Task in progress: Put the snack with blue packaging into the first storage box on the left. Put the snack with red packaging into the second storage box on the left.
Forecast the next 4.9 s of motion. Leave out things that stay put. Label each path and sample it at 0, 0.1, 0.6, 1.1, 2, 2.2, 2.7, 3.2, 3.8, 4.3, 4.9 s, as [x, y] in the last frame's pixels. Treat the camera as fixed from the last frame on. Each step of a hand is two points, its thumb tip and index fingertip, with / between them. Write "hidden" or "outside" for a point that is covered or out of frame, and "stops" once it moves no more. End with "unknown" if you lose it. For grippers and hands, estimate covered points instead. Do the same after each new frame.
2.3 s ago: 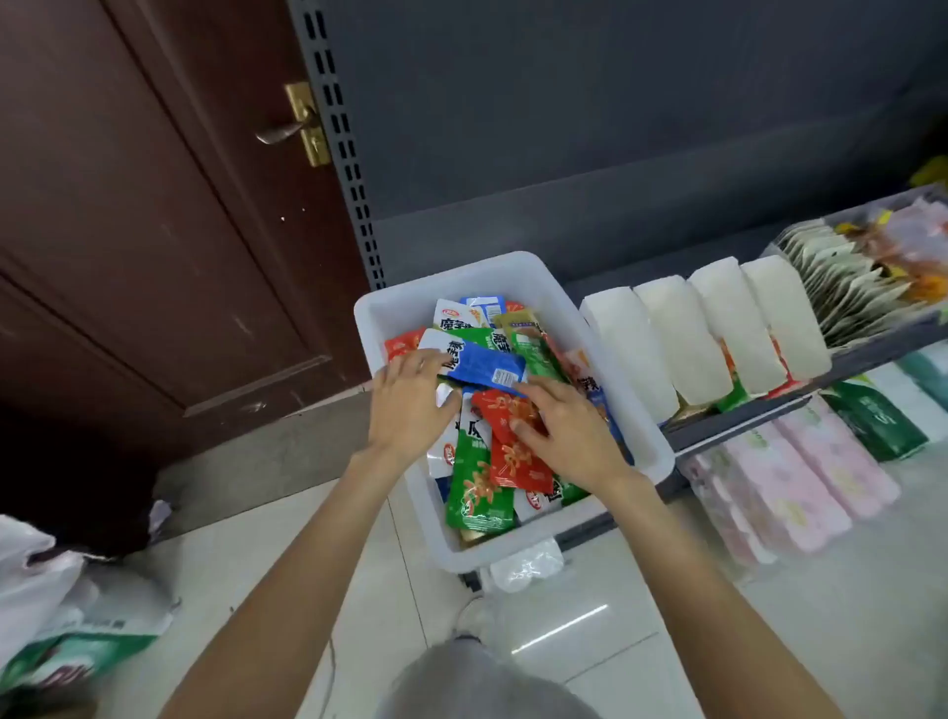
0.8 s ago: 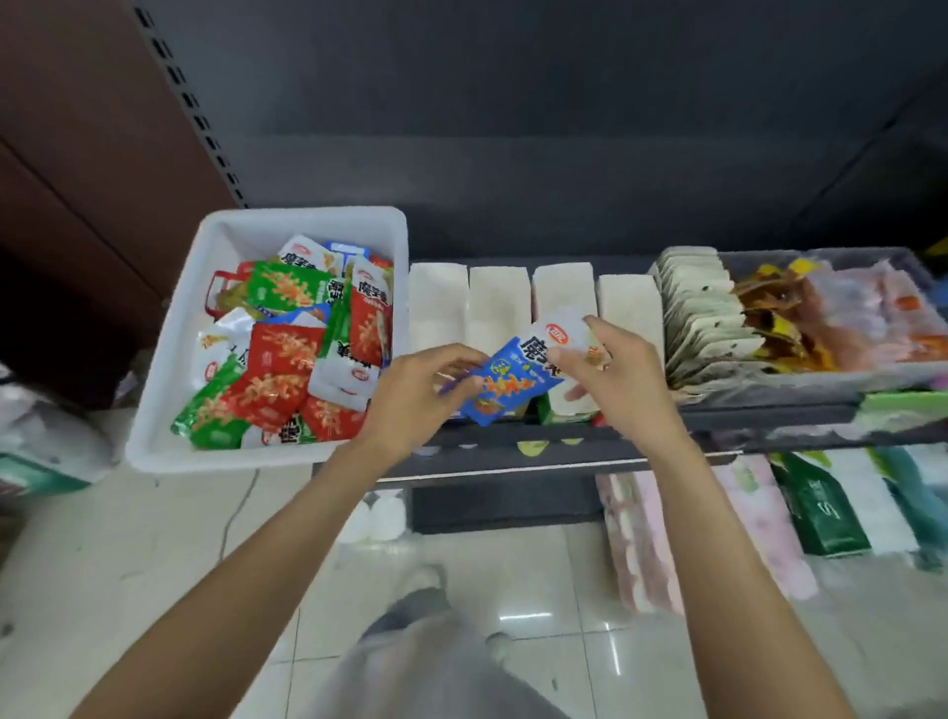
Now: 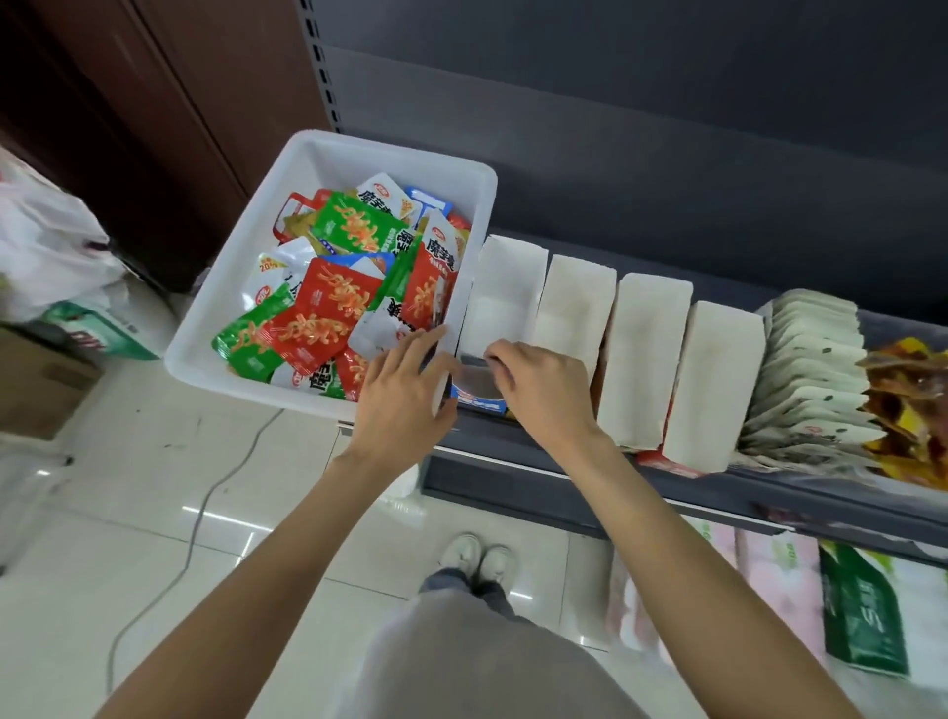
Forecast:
red snack packet: [321, 311] [321, 311] [321, 311] [329, 308] [434, 271] [668, 366] [719, 451] [688, 453] [698, 463] stops
red snack packet: [431, 270] [431, 270] [431, 270] [431, 270] [431, 270] [431, 270] [431, 270] [431, 270] [431, 270] [440, 257] [411, 263]
left hand: [449, 405]/[452, 377] [447, 408]/[448, 365] [370, 344]/[373, 321] [338, 286]/[314, 293] [397, 267]/[391, 224] [531, 312]/[541, 273] [665, 453]/[674, 426] [646, 449]/[662, 428] [376, 332]/[361, 298] [433, 285]/[407, 246] [370, 230]/[372, 224]
right hand: [493, 360]/[496, 361] [480, 382]/[486, 373] [498, 330]/[489, 334] [344, 305]/[352, 255] [485, 273]/[498, 260] [731, 381]/[744, 382] [765, 463]/[748, 426] [696, 519]/[695, 467] [469, 329]/[451, 312] [457, 303]/[457, 288] [453, 254]/[503, 191]

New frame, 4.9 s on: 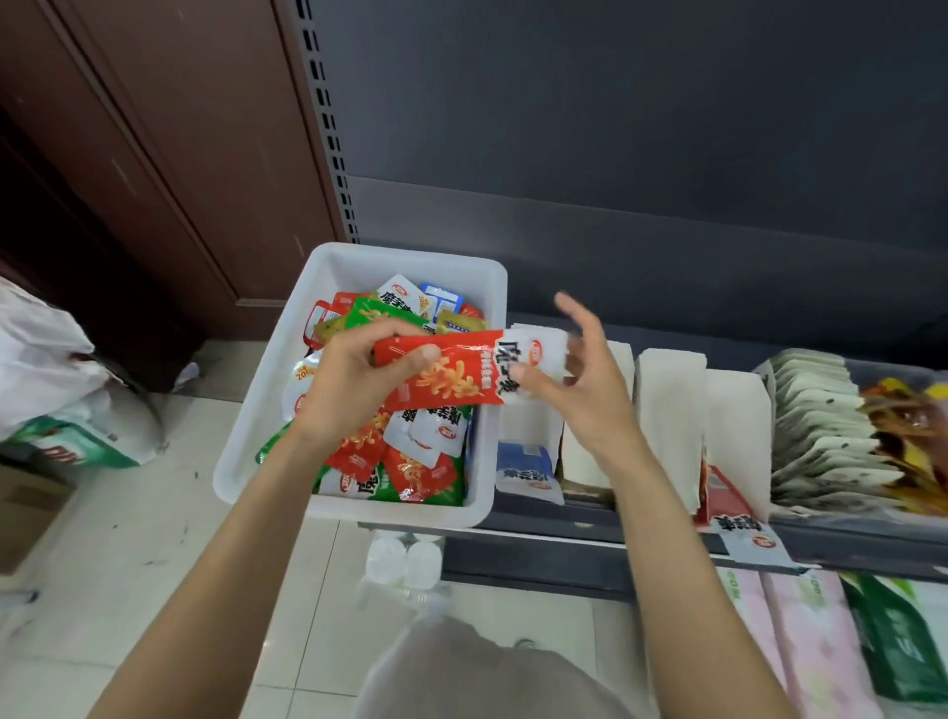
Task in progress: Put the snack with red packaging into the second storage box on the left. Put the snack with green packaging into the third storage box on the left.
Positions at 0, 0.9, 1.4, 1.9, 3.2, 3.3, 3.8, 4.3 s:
red snack packet: [468, 368] [763, 475] [738, 505] stops
green snack packet: [382, 314] [382, 314] [382, 314] [382, 314] [356, 286] [365, 304] [613, 449] [745, 480]
left hand: [437, 346]/[438, 340] [727, 559]/[736, 547] [761, 562]/[735, 556] [388, 429]/[392, 418] [344, 290]/[344, 287] [350, 312]/[355, 303] [495, 381]/[495, 374] [655, 471]/[666, 445]
right hand: [511, 358]/[548, 299] [805, 507]/[803, 487] [775, 548]/[745, 514] [553, 468]/[524, 454] [395, 311]/[448, 266] [400, 314]/[433, 275] [649, 484]/[652, 468] [796, 505]/[797, 493]

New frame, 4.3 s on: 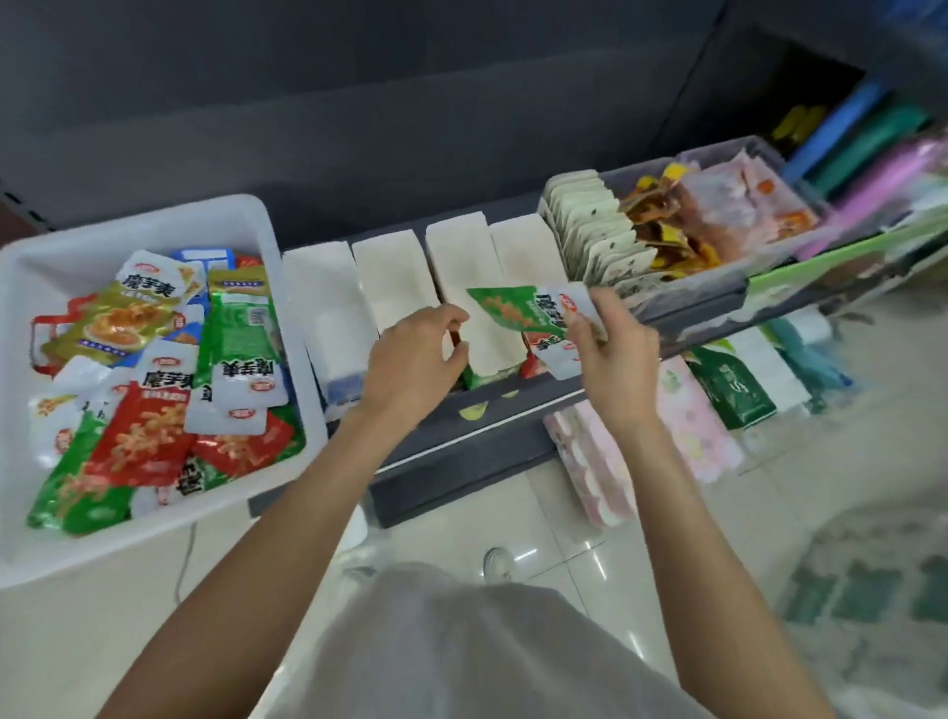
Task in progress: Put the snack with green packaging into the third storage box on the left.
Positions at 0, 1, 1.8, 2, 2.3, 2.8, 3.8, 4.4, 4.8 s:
green snack packet: [533, 308] [496, 358] [496, 358] [496, 358] [496, 358] [496, 358] hidden hidden hidden
green snack packet: [243, 344] [243, 344] [221, 348] [203, 338] [299, 320] [565, 297] [496, 357] stops
green snack packet: [225, 391] [225, 391] [225, 391] [225, 391] [225, 391] [225, 391] [225, 391] [227, 366] [204, 332]
left hand: [463, 337]/[467, 309] [396, 375]/[390, 356] [189, 420]/[154, 376] [159, 387]/[101, 333] [196, 344]/[176, 286] [482, 312]/[470, 277] [402, 352]/[398, 322] [187, 422]/[165, 390] [109, 318]/[66, 271]
right hand: [576, 310]/[575, 300] [503, 323]/[480, 310] [225, 393]/[243, 383] [223, 301]/[233, 306] [357, 286]/[332, 285] [605, 299]/[608, 294] [478, 340]/[455, 322] [223, 436]/[222, 387] [268, 253]/[260, 259]

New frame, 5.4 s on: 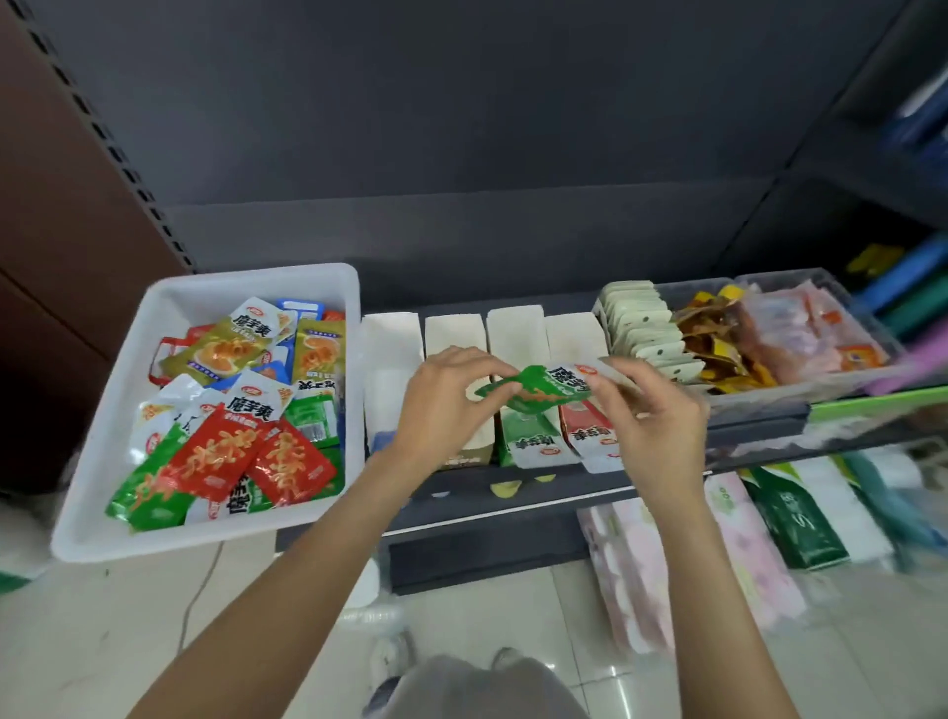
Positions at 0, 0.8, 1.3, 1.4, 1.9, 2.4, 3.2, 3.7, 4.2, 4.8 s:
green snack packet: [555, 384] [528, 433] stops
red snack packet: [225, 437] [225, 437] [236, 419] [235, 418] [399, 397] [644, 408] [589, 423] [589, 423] [589, 423] hidden
red snack packet: [286, 460] [286, 460] [286, 460] [286, 460] [286, 460] [286, 460] [286, 460] [264, 442] [275, 400] [537, 413]
left hand: [517, 384]/[516, 376] [392, 408]/[395, 391] [249, 449]/[206, 408] [244, 445]/[205, 404] [376, 421]/[381, 393] [597, 393]/[594, 374] [415, 430]/[419, 421] [217, 437]/[211, 425] [257, 425]/[245, 407] [426, 404]/[422, 393]
right hand: [589, 375]/[583, 365] [491, 419]/[472, 403] [269, 426]/[278, 402] [262, 419]/[277, 394] [435, 391]/[444, 387] [713, 422]/[703, 412] [520, 436]/[483, 414] [253, 469]/[277, 400] [289, 384]/[319, 354] [565, 410]/[573, 404]

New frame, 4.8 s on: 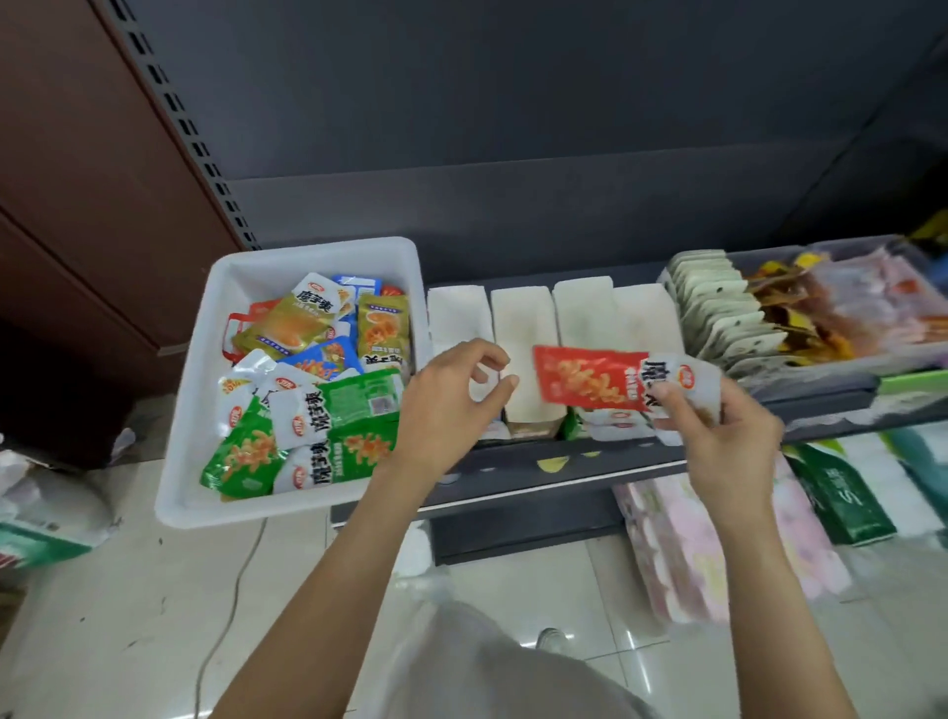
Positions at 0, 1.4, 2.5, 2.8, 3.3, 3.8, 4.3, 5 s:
red snack packet: [625, 384] [663, 391] stops
green snack packet: [336, 406] [327, 402] [544, 338] [634, 348] [596, 393] stops
green snack packet: [252, 443] [252, 443] [252, 443] [252, 443] [252, 443] [282, 411] [283, 381] [662, 334]
left hand: [512, 375]/[508, 364] [325, 436]/[291, 388] [521, 359]/[520, 329] [615, 351]/[616, 338] [593, 417]/[596, 395] [297, 425]/[268, 389] [295, 396]/[273, 380] [600, 330]/[608, 326]
right hand: [659, 380]/[666, 374] [367, 420]/[350, 385] [573, 321]/[596, 279] [688, 336]/[695, 337] [626, 415]/[610, 405] [350, 392]/[335, 379] [316, 348]/[313, 343] [678, 347]/[673, 330]

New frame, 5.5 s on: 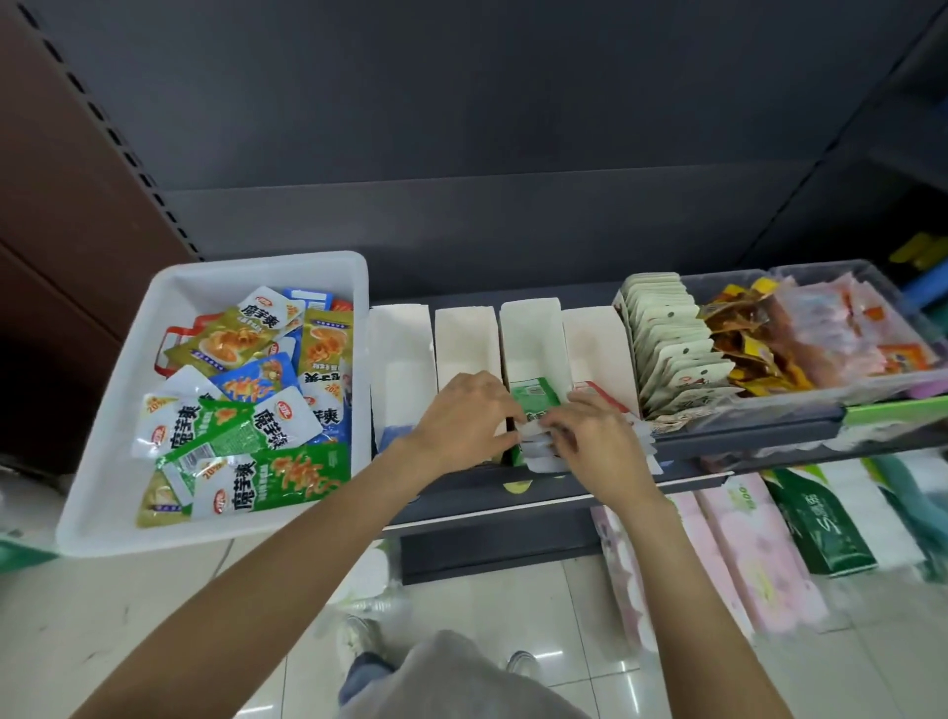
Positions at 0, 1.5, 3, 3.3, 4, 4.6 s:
green snack packet: [539, 411] [488, 406] hidden hidden hidden hidden
green snack packet: [252, 433] [269, 385] [532, 400] [532, 400] hidden hidden
green snack packet: hidden hidden [255, 423] [234, 420] [397, 392] [548, 392]
left hand: [524, 427]/[528, 410] [240, 378]/[252, 375] [252, 487]/[239, 437] [209, 439]/[188, 410] [357, 425]/[352, 390] [533, 386]/[542, 378]
right hand: [562, 435]/[548, 427] [315, 384]/[318, 372] [286, 467]/[281, 428] [276, 453]/[278, 428] [431, 355]/[448, 320] [592, 396]/[591, 394]

